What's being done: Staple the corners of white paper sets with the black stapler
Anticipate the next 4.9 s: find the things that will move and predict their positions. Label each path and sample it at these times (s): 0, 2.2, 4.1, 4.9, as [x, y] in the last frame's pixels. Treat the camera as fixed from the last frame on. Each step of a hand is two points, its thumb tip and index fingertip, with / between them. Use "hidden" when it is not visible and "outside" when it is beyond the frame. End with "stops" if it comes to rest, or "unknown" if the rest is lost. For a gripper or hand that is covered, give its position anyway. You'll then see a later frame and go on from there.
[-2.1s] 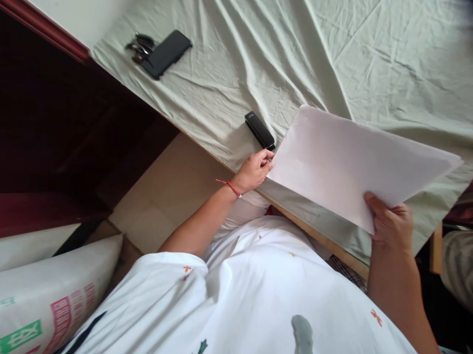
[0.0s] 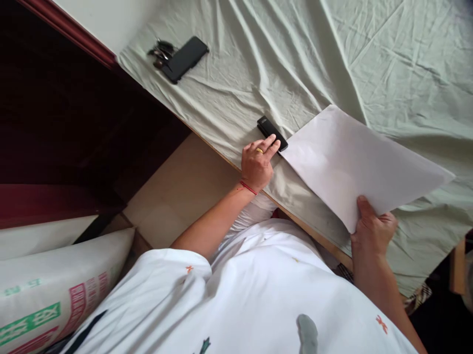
stack of white paper sheets: [356, 167] [347, 171] [351, 166] [353, 167]
left hand: [269, 152]/[280, 141] [280, 161]/[272, 164] [275, 155]/[270, 162] [278, 154]/[272, 161]
right hand: [358, 195]/[364, 195] [374, 196]/[377, 192] unknown

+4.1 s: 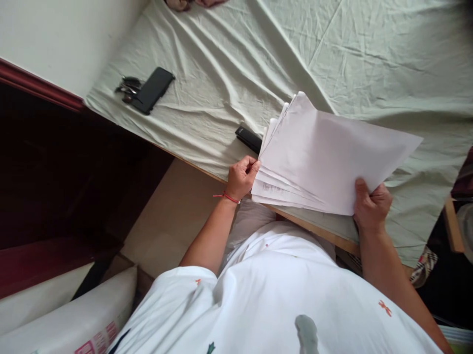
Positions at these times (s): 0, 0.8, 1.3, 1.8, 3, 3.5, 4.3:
stack of white paper sheets: [331, 157] [333, 158] [342, 165] [352, 165] [345, 169] [342, 170] [352, 163]
left hand: [259, 163]/[257, 169] [262, 161]/[258, 169] [261, 162]/[261, 161] [261, 162]/[266, 168] [271, 172]/[268, 176] [274, 175]/[269, 173] [274, 171]/[267, 152]

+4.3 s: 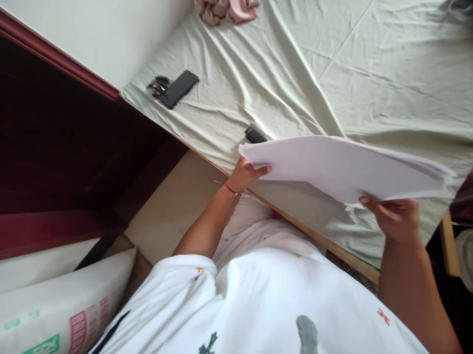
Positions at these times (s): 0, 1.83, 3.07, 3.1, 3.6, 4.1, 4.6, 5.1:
stack of white paper sheets: [346, 169] [344, 159] [335, 166] [336, 166] [335, 162] stops
left hand: [274, 168]/[271, 152] [278, 167]/[272, 171] [267, 163]/[271, 167] [267, 163]/[270, 166] [262, 159]/[261, 155] [256, 157]/[258, 151] [253, 157]/[265, 145] [256, 157]/[267, 148]
right hand: [357, 199]/[368, 196] [355, 187]/[364, 181] [354, 184]/[359, 181] [354, 184]/[359, 181] [351, 181]/[357, 178] [351, 183]/[356, 181] [348, 184]/[353, 183] [346, 184]/[350, 183]

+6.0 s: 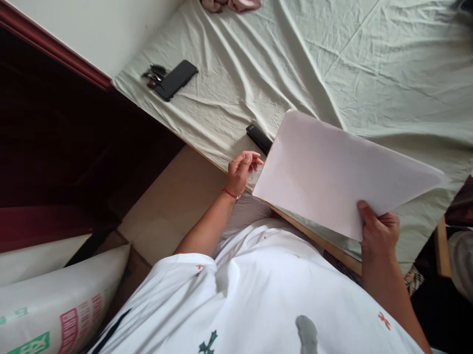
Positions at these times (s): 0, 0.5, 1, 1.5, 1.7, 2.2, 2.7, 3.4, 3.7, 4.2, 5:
stack of white paper sheets: [338, 174] [325, 174] [330, 170] [338, 167] [339, 166] [343, 166] [343, 166] [345, 166] [346, 165] [341, 169] [342, 168]
left hand: [249, 156]/[260, 157] [270, 165]/[260, 174] [269, 167]/[263, 172] [270, 168]/[264, 173] [271, 172]/[266, 172] [270, 172]/[265, 168] [271, 171]/[266, 169] [269, 164]/[262, 172] [271, 170]/[266, 171] [268, 165]/[264, 166] [269, 161]/[260, 172]
right hand: [361, 202]/[365, 200] [347, 196]/[351, 192] [355, 195]/[356, 192] [359, 194]/[357, 192] [360, 193]/[358, 191] [363, 193]/[363, 189] stops

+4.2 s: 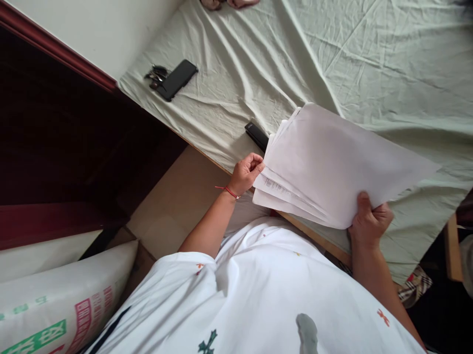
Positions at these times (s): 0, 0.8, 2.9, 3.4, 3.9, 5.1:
stack of white paper sheets: [340, 167] [341, 166] [347, 170] [348, 188] [347, 196] [349, 176]
left hand: [266, 163]/[262, 165] [266, 159]/[258, 171] [276, 172]/[275, 154] [275, 181]/[277, 168] [275, 179]/[281, 169] [280, 174]/[278, 172]
right hand: [363, 193]/[361, 189] [365, 193]/[363, 190] [356, 200]/[373, 191] unknown

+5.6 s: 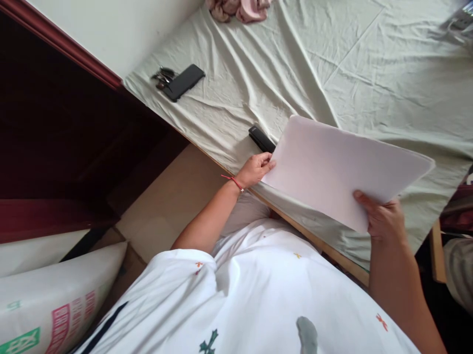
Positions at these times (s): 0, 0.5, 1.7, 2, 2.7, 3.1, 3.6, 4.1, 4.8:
stack of white paper sheets: [344, 170] [338, 175] [336, 168] [336, 168] [336, 170] [343, 181] [318, 175] [318, 172] [321, 168]
left hand: [279, 163]/[277, 165] [268, 163]/[271, 162] [256, 163]/[271, 148] [257, 162]/[272, 148] [259, 161]/[273, 144] [263, 157]/[264, 158] [269, 164]/[264, 170] [266, 166]/[265, 163] [268, 160]/[262, 167]
right hand: [354, 193]/[363, 187] [350, 192]/[358, 189] [340, 189]/[346, 189] [340, 189]/[346, 188] [343, 192]/[353, 191] [354, 205]/[366, 199] [339, 199]/[345, 197] [349, 193]/[351, 192] [354, 192]/[354, 190]

